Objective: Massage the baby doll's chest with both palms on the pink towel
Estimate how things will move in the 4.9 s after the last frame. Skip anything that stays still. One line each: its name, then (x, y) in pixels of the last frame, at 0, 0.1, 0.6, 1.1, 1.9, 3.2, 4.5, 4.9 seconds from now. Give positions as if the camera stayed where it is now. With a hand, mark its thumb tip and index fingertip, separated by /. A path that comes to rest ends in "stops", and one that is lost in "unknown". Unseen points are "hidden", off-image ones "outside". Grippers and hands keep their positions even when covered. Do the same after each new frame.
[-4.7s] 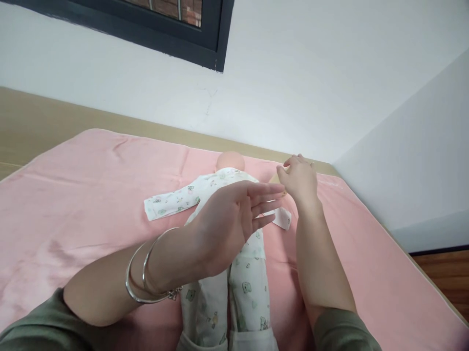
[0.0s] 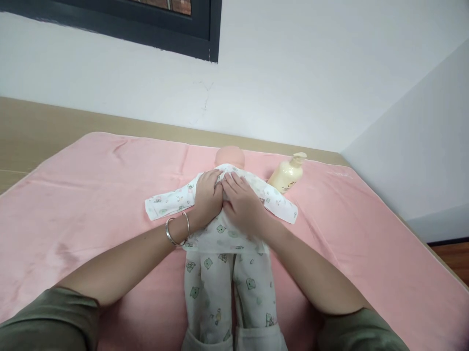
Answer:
right hand: (226, 198)/(221, 179) (230, 190)/(226, 172) (233, 183)/(233, 168) (231, 185)/(230, 170) (235, 184)/(238, 170) (234, 188)/(236, 173) (232, 184)/(237, 167) (233, 189)/(236, 173)

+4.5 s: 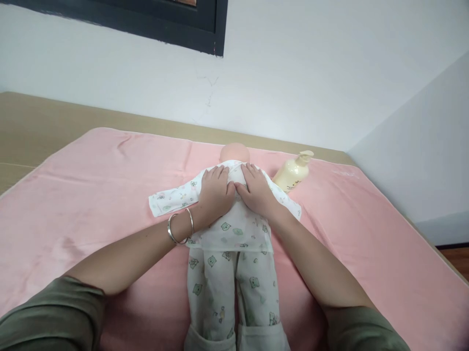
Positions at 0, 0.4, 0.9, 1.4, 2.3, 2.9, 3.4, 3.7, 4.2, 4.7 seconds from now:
left hand: (229, 181)/(230, 170) (230, 181)/(234, 179) (234, 188)/(235, 181) (233, 187)/(232, 186) (231, 181)/(232, 183) (231, 178)/(229, 169) (230, 177)/(229, 174) (228, 178)/(229, 180) (231, 182)/(231, 182) (236, 186)/(234, 175)
right hand: (236, 181)/(241, 165) (237, 186)/(240, 170) (240, 178)/(244, 166) (239, 179)/(243, 167) (239, 182)/(239, 179) (239, 179)/(240, 166) (239, 180)/(239, 173) (239, 185)/(237, 176) (241, 183)/(239, 174) (241, 175)/(242, 171)

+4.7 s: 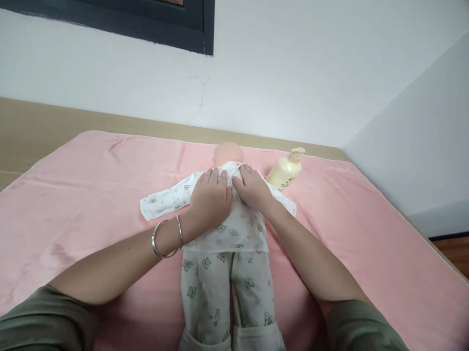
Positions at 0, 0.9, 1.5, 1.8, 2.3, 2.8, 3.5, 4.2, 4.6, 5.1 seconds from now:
left hand: (229, 185)/(226, 174) (223, 178)/(221, 178) (229, 184)/(228, 174) (222, 175)/(220, 176) (222, 176)/(220, 169) (222, 176)/(221, 172) (222, 176)/(221, 177) (222, 176)/(221, 180) (224, 182)/(223, 180) (226, 184)/(223, 177)
right hand: (234, 174)/(236, 170) (235, 177)/(233, 170) (238, 177)/(234, 175) (231, 185)/(231, 171) (233, 178)/(233, 169) (233, 178)/(232, 172) (233, 179)/(232, 179) (233, 179)/(234, 181) (232, 179)/(233, 174) (233, 177)/(236, 168)

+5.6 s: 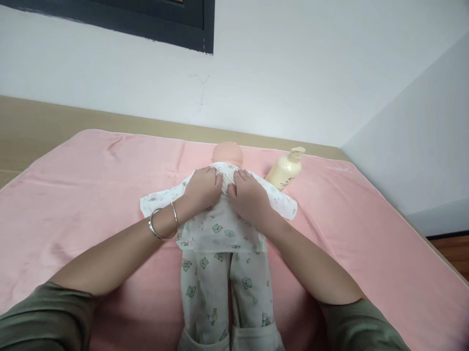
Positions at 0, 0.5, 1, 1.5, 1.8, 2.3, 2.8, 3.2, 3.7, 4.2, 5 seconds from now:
left hand: (218, 177)/(217, 184) (221, 184)/(220, 192) (226, 185)/(225, 188) (225, 182)/(223, 184) (224, 182)/(224, 184) (222, 176)/(220, 178) (223, 178)/(224, 179) (222, 177)/(223, 177) (222, 177)/(221, 171) (219, 178)/(219, 165) (220, 179)/(223, 171)
right hand: (232, 183)/(232, 176) (229, 187)/(232, 177) (232, 176)/(232, 174) (232, 178)/(230, 179) (233, 176)/(232, 178) (230, 176)/(233, 169) (230, 176)/(235, 178) (231, 176)/(234, 176) (231, 176)/(234, 168) (232, 180)/(230, 162) (234, 180)/(228, 163)

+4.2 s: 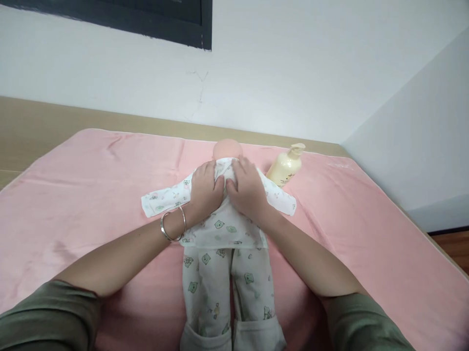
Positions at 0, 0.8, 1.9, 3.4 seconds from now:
baby doll in white patterned pajamas: (226, 228) (225, 228) (231, 228) (214, 239)
left hand: (220, 175)/(219, 162) (220, 176)/(223, 169) (247, 163)/(248, 155) (259, 165)/(271, 156)
right hand: (232, 177)/(230, 159) (234, 177)/(228, 160) (300, 144)/(288, 127) (280, 146)/(276, 151)

